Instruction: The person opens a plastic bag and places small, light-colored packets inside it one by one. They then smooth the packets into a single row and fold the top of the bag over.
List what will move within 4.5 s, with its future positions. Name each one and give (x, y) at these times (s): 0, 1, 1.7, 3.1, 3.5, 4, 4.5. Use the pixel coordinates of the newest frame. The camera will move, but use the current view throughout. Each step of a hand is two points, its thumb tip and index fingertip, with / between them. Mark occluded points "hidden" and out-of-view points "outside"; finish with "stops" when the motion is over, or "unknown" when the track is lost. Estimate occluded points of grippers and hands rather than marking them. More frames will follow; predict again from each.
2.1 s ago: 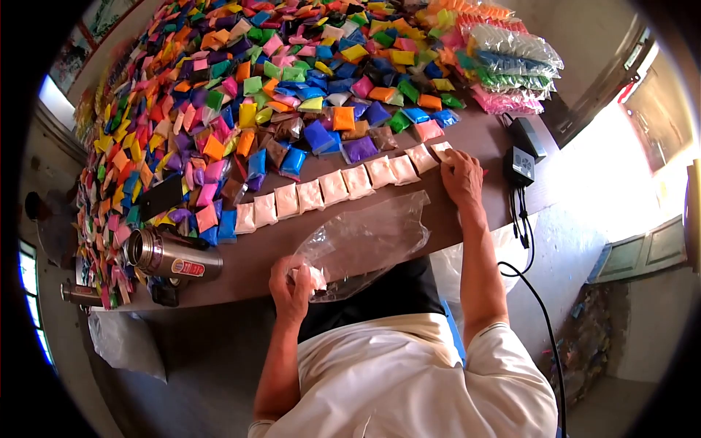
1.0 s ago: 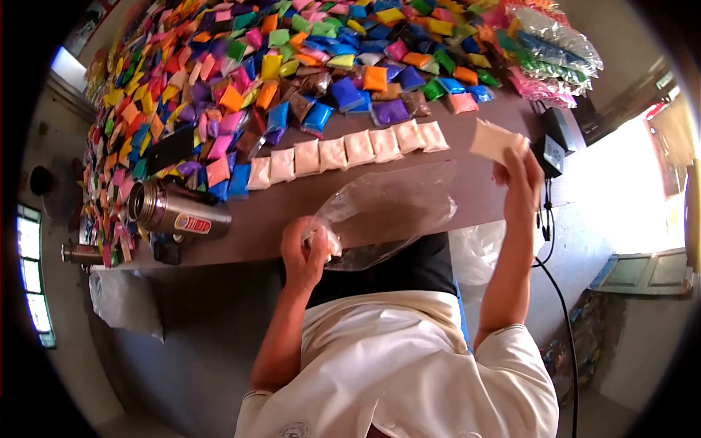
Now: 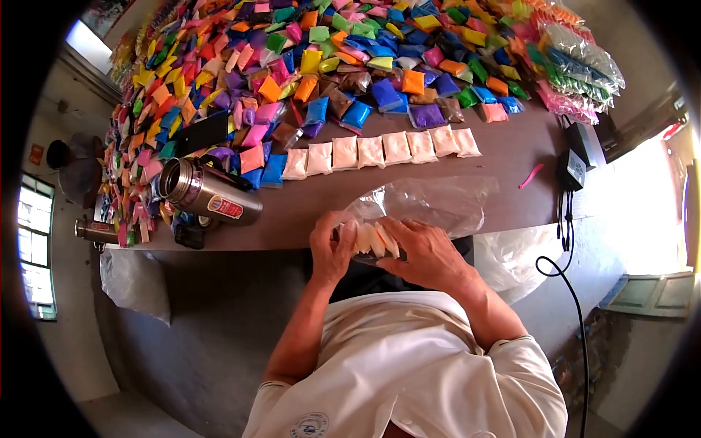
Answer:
pair of pale peach packets: (455, 142) (455, 142) (454, 141) (502, 137) (431, 225) (400, 236) (400, 236)
right hand: (384, 257)/(387, 226) (385, 255)/(387, 225) (472, 157)/(466, 134) (510, 143)/(509, 134) (441, 233)/(447, 219) (406, 258)/(410, 225) (419, 258)/(422, 232)

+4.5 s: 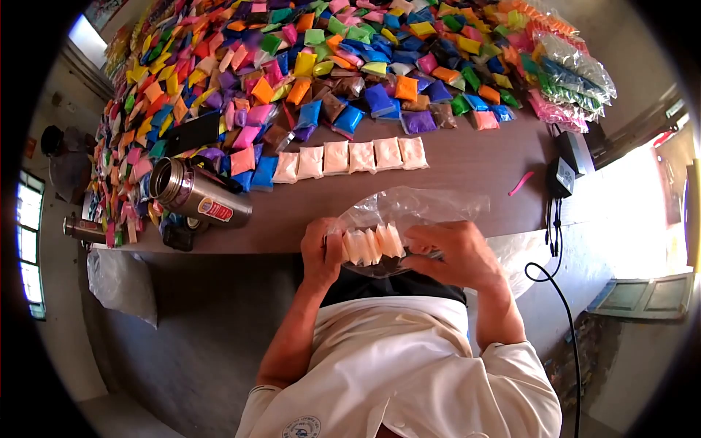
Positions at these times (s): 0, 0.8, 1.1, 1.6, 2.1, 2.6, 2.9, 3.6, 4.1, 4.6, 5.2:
pair of pale peach packets: (370, 245) (371, 246) (372, 247) (373, 247) (374, 247) (384, 250) (386, 251) (387, 250) (387, 250) (379, 254) (369, 241)
pair of pale peach packets: (390, 241) (393, 240) (393, 241) (395, 240) (397, 239) (411, 231) (413, 231) (413, 230) (413, 231) (408, 229) (414, 227)
pair of pale peach packets: (400, 153) (400, 153) (401, 153) (400, 148) (388, 152) (484, 137) (505, 211) (454, 173) stops
right hand: (411, 264)/(414, 238) (447, 144)/(438, 135) (418, 171)/(415, 148) (413, 159)/(415, 141) (394, 175)/(386, 143) (482, 147)/(475, 138) (516, 217)/(499, 204) (462, 171)/(464, 168) (482, 230)/(482, 225) (384, 276)/(391, 234) (372, 252)/(374, 223)

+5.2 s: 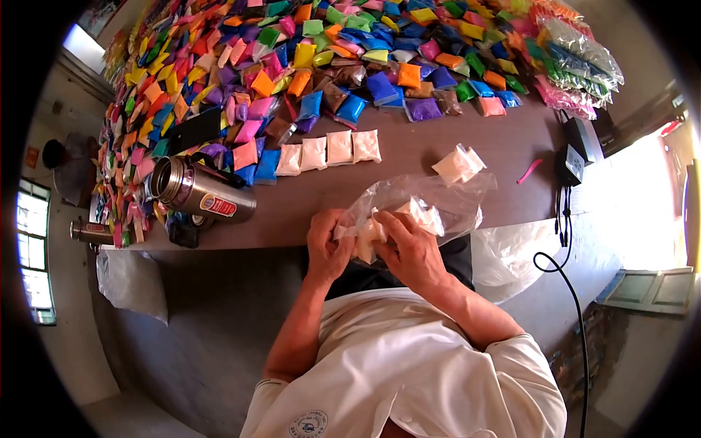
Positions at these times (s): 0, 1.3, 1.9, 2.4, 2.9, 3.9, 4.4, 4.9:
clear plastic bag: (414, 208) (414, 211) (408, 212) (402, 220) (403, 218) (408, 215) (409, 214) (381, 191)
pair of pale peach packets: (359, 243) (358, 244) (359, 245) (360, 243) (360, 245) (357, 245) (356, 242) (328, 216)
pair of pale peach packets: (375, 232) (374, 238) (377, 240) (382, 240) (382, 245) (372, 241) (372, 238) (344, 209)
pair of pale peach packets: (421, 217) (411, 218) (403, 226) (412, 233) (409, 235) (393, 227) (391, 233) (364, 202)
left hand: (352, 229)/(348, 219) (357, 229)/(350, 220) (357, 232)/(349, 220) (356, 231)/(348, 219) (357, 230)/(349, 219) (353, 226)/(346, 218) (352, 226)/(345, 218) (316, 186)/(323, 193)
right hand: (377, 244)/(378, 214) (387, 258)/(387, 231) (409, 226)/(412, 204) (420, 229)/(425, 215) (408, 242)/(417, 210) (382, 240)/(397, 207) (377, 254)/(389, 210) (359, 222)/(368, 182)

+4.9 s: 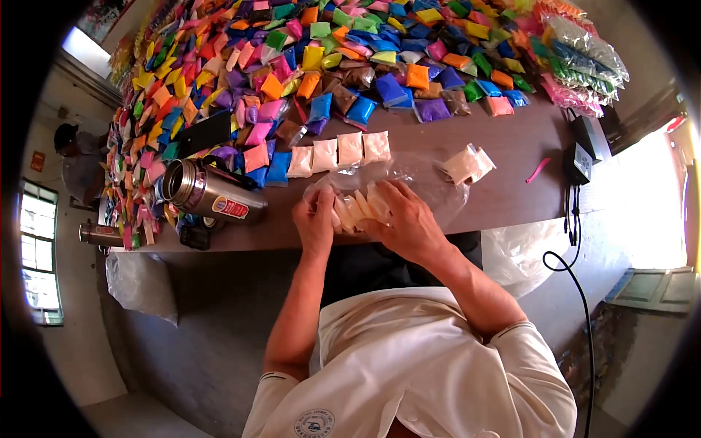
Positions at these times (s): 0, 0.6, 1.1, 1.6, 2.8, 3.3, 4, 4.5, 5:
clear plastic bag: (392, 192) (393, 194) (388, 197) (385, 198) (403, 200) stops
pair of pale peach packets: (356, 210) (358, 212) (359, 213) (362, 213) (365, 212) (379, 211) (379, 212) stops
pair of pale peach packets: (376, 203) (379, 203) (380, 207) (383, 208) (387, 207) (414, 203) (414, 203) (414, 204) (405, 208)
pair of pale peach packets: (468, 165) (468, 165) (468, 165) (468, 165) (465, 167) (488, 165) (475, 215) (447, 192) (435, 200)
left hand: (327, 188)/(335, 194) (327, 195)/(335, 209) (323, 197)/(338, 201) stops
right hand: (371, 222)/(379, 183) (381, 223)/(389, 194) (387, 226)/(392, 204) (393, 194)/(390, 162) (472, 176)/(478, 158) (491, 165)/(495, 165) (471, 226)/(487, 196) (443, 200)/(458, 179) (430, 207)/(446, 187)

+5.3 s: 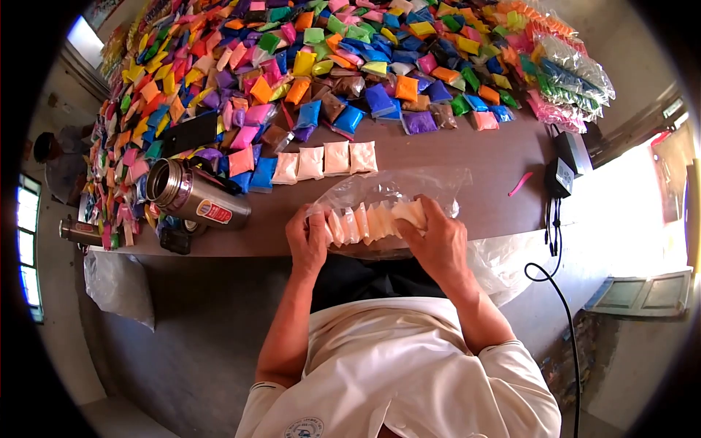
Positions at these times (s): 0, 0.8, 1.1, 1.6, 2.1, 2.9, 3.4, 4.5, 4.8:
clear plastic bag: (389, 208) (386, 209) (384, 209) (384, 209) (385, 210) (385, 211) (376, 215) (379, 219) (381, 219)
pair of pale peach packets: (407, 215) (385, 215) (386, 216) (382, 215) (389, 214) (389, 217) (402, 217) (417, 217) (417, 216)
pair of pale peach packets: (350, 158) (350, 158) (350, 158) (350, 158) (350, 158) (350, 158) (350, 158) (346, 156) (328, 150)
right hand: (400, 222)/(418, 199) (395, 222)/(395, 207) (396, 219)/(395, 204) (390, 218)/(397, 218) (395, 208)/(393, 202) (396, 212)/(399, 214) (417, 183)/(410, 176) (365, 161)/(360, 150) (349, 147)/(348, 143)

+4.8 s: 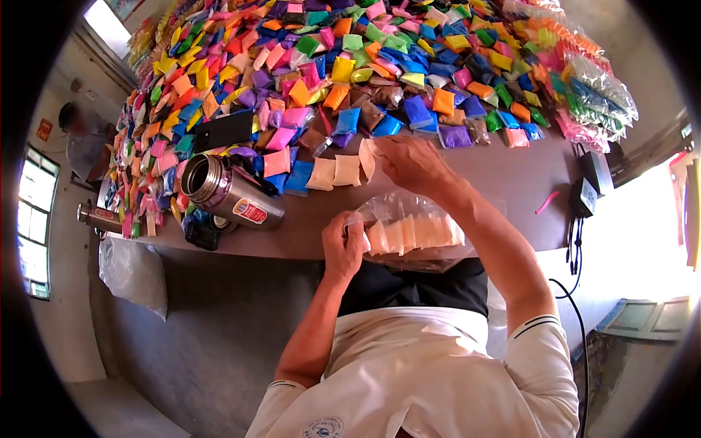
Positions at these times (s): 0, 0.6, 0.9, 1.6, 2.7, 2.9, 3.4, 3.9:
pair of pale peach packets: (369, 159) (372, 164) (374, 165) (440, 154) (526, 221) (525, 219) (520, 230) (511, 224)
right hand: (389, 157)/(388, 153) (388, 169)/(377, 159) (384, 173)/(369, 154) (458, 163)/(455, 138) (532, 230)/(535, 222) (533, 230)/(534, 220) (534, 224)/(533, 212) (518, 209)/(528, 200)

